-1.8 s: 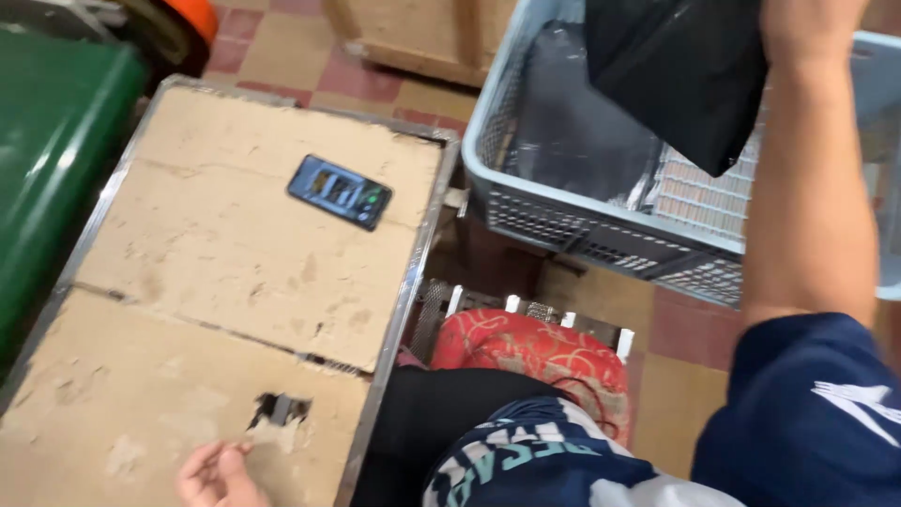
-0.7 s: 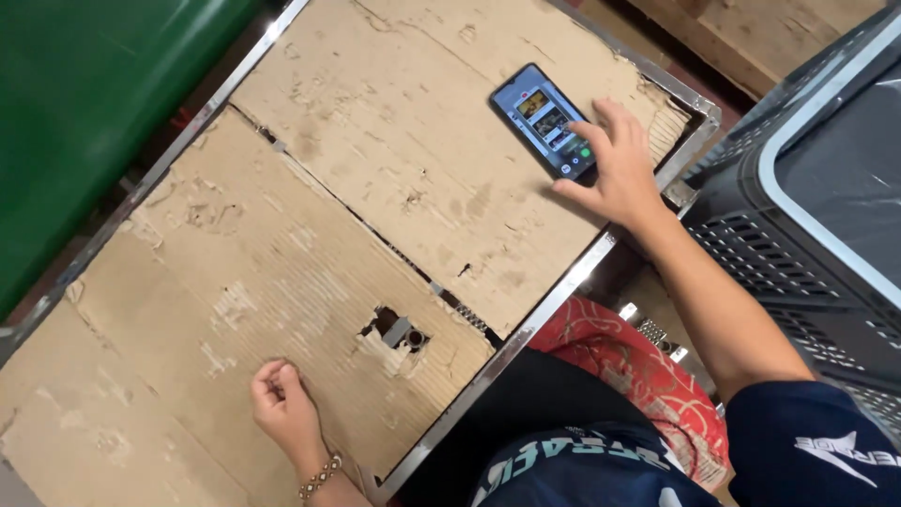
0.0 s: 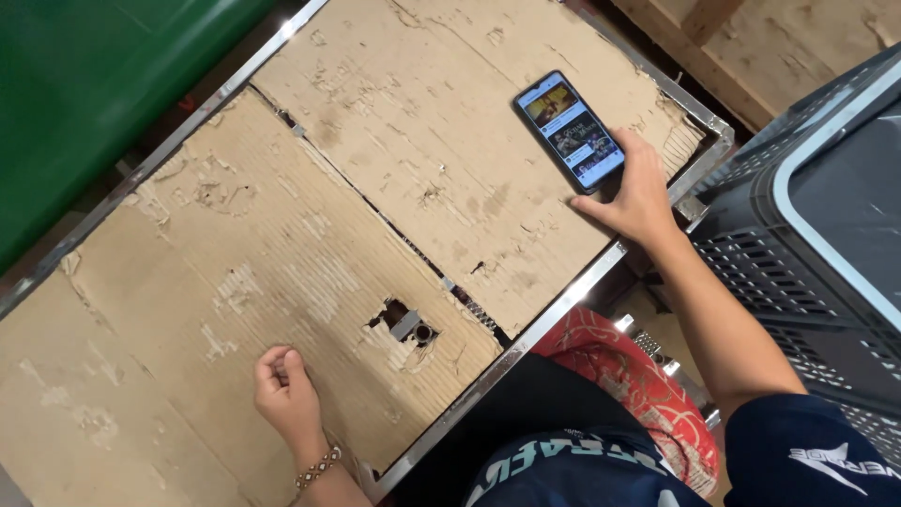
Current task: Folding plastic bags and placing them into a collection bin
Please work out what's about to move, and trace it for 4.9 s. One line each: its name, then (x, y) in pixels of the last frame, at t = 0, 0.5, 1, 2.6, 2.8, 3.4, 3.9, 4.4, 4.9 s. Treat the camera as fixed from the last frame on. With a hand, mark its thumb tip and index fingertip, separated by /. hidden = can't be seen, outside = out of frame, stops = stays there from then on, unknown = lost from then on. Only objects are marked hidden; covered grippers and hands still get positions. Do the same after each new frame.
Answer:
black plastic bag: hidden hidden outside (314, 415) (276, 313) (227, 234) (243, 248) (236, 244) (235, 246)
left hand: (288, 354)/(287, 351) (286, 342)/(284, 341) (149, 222)/(167, 220) unknown
right hand: (571, 200)/(613, 130) (546, 170)/(581, 100) (413, 308)/(407, 274) (652, 347)/(655, 331) (546, 148)/(542, 137) (481, 213)/(485, 181) (482, 226)/(499, 195) (485, 240)/(499, 202) (493, 179)/(502, 184)

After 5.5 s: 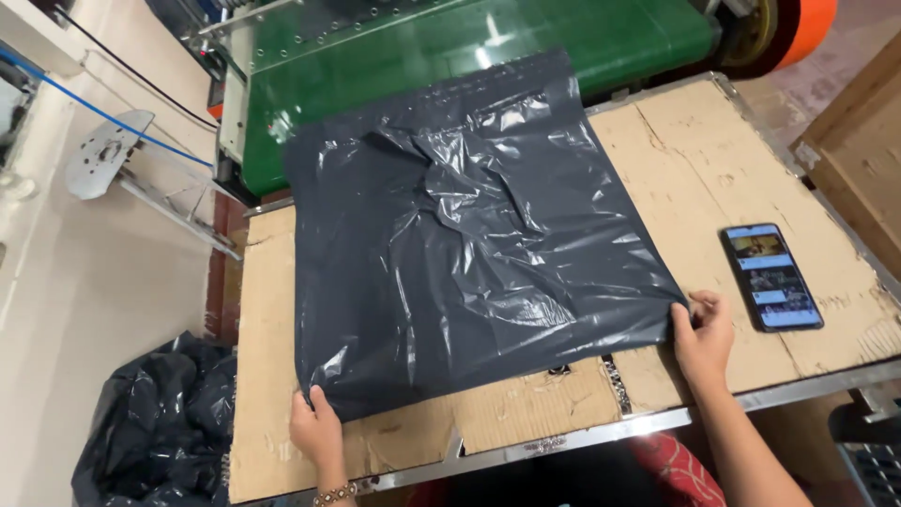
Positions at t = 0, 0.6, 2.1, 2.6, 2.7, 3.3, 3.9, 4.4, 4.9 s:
black plastic bag: (467, 232) (469, 239) (480, 271) (468, 255) (465, 253) (485, 267) (491, 306) (503, 326) (494, 289)
left hand: (313, 389)/(310, 396) (316, 384)/(313, 396) (439, 253)/(426, 221) (447, 235)/(435, 213) (453, 230)/(442, 206) (412, 240)/(403, 214) (299, 260)/(296, 248) (372, 241)/(368, 226) (291, 242)/(284, 236)
right hand: (678, 306)/(691, 298) (688, 305)/(695, 297) (471, 258)/(468, 225) (550, 133)/(581, 106) (557, 123)/(579, 103) (575, 136)/(584, 127) (619, 165)/(597, 151) (557, 189)/(558, 178) (608, 139)/(603, 127)

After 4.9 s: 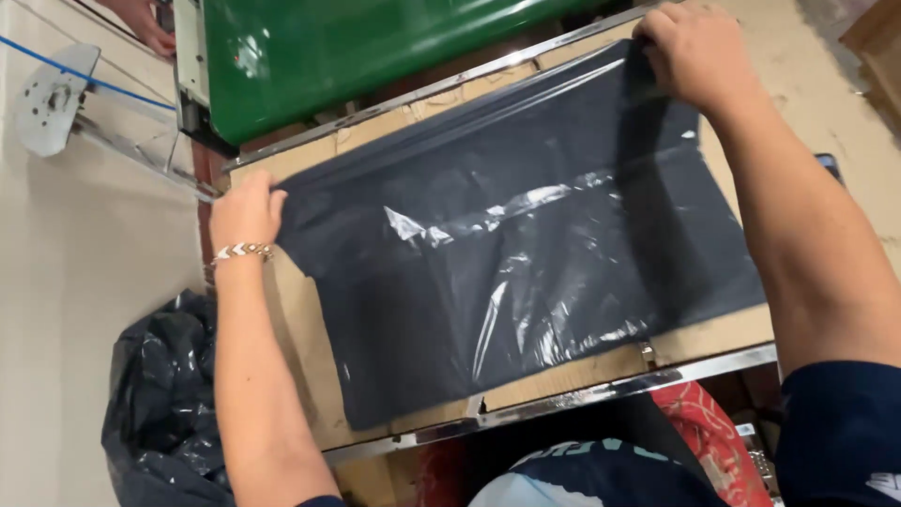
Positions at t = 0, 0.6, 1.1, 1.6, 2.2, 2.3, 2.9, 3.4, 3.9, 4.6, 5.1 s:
black plastic bag: (514, 239) (540, 280) (540, 286) (535, 290) (526, 293) (533, 286) (574, 283) (559, 296) (555, 296) outside outside
left hand: (281, 198)/(272, 192) (302, 342)/(299, 347) (389, 424)/(386, 393) (437, 324)/(395, 301) (443, 409)/(406, 355) (439, 412)/(425, 381) (464, 277)/(484, 298) (514, 277)/(497, 279) (584, 219)/(568, 214) (567, 267)/(565, 242) (456, 256)/(453, 254)
right hand: (649, 53)/(644, 36) (770, 205)/(769, 216) (707, 349)/(718, 306) (599, 280)/(622, 233) (592, 270)/(617, 223) (531, 355)/(529, 304) (609, 360)/(571, 355) (681, 411)/(651, 394) (686, 380)/(713, 338) outside outside

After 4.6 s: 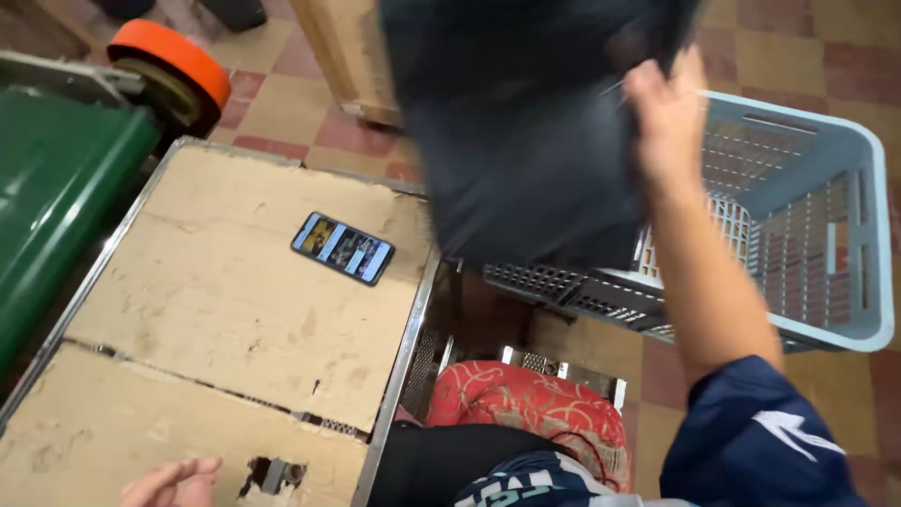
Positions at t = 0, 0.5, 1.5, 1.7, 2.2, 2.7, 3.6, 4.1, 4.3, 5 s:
black plastic bag: (535, 120) (602, 157) (602, 157) (602, 157) (602, 157) (602, 157) (602, 157) hidden hidden hidden
left hand: (204, 477)/(174, 469) outside outside outside outside outside outside outside outside outside
right hand: (619, 87)/(632, 56) (478, 177)/(468, 161) (347, 226)/(325, 220) (367, 231)/(349, 219) (357, 237)/(335, 227) (336, 237)/(311, 228) (217, 484)/(193, 446) (226, 470)/(192, 447) (227, 472)/(193, 450) (219, 472)/(188, 447)

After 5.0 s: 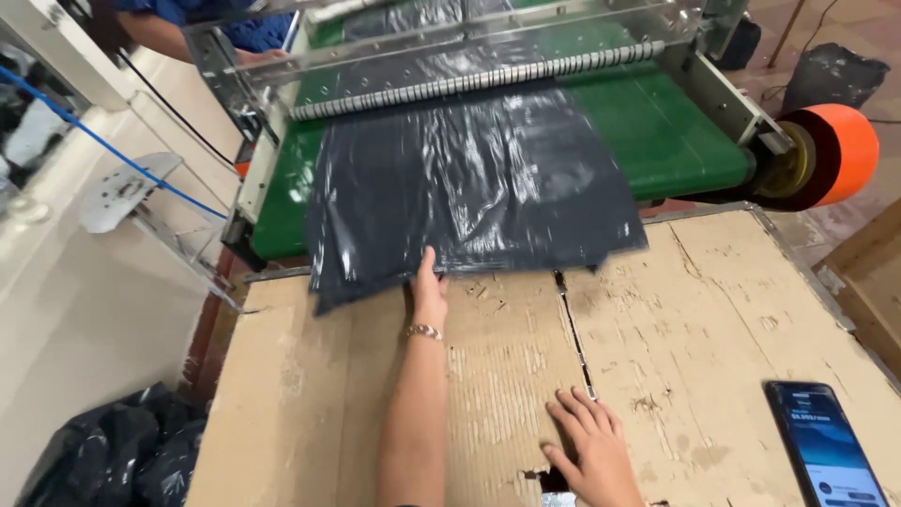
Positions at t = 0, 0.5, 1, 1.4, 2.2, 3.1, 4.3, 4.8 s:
black plastic bag: (458, 183) (483, 306) outside outside outside outside outside (511, 444)
left hand: (431, 247)/(433, 247) (395, 377)/(403, 361) outside outside outside outside outside unknown
right hand: (543, 445)/(547, 403) (717, 384)/(653, 355) outside outside outside outside outside unknown

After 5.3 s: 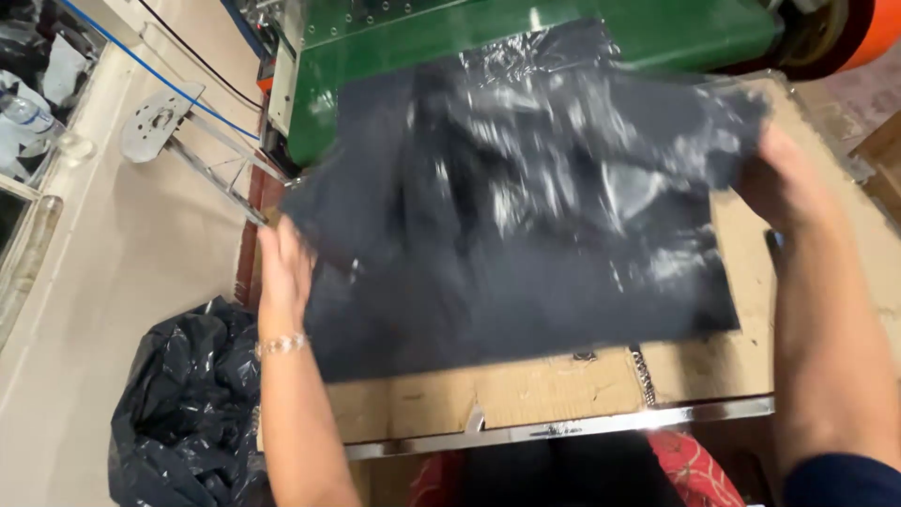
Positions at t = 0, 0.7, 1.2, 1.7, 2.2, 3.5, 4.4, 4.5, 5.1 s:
black plastic bag: (514, 211) (484, 162) (495, 190) (511, 207) (503, 201) (475, 213) (516, 181) (486, 200) (496, 201)
left hand: (279, 237)/(292, 221) (330, 285)/(325, 287) (327, 321)/(329, 325) (339, 343)/(338, 354) (334, 342)/(327, 338) (360, 322)/(356, 324) unknown
right hand: (751, 165)/(738, 154) (655, 235)/(672, 243) (693, 263)/(719, 263) (716, 293)/(733, 274) (704, 285)/(726, 262) (677, 282)/(688, 260) (670, 272)/(670, 261) (671, 276)/(672, 256) (689, 274)/(693, 255)

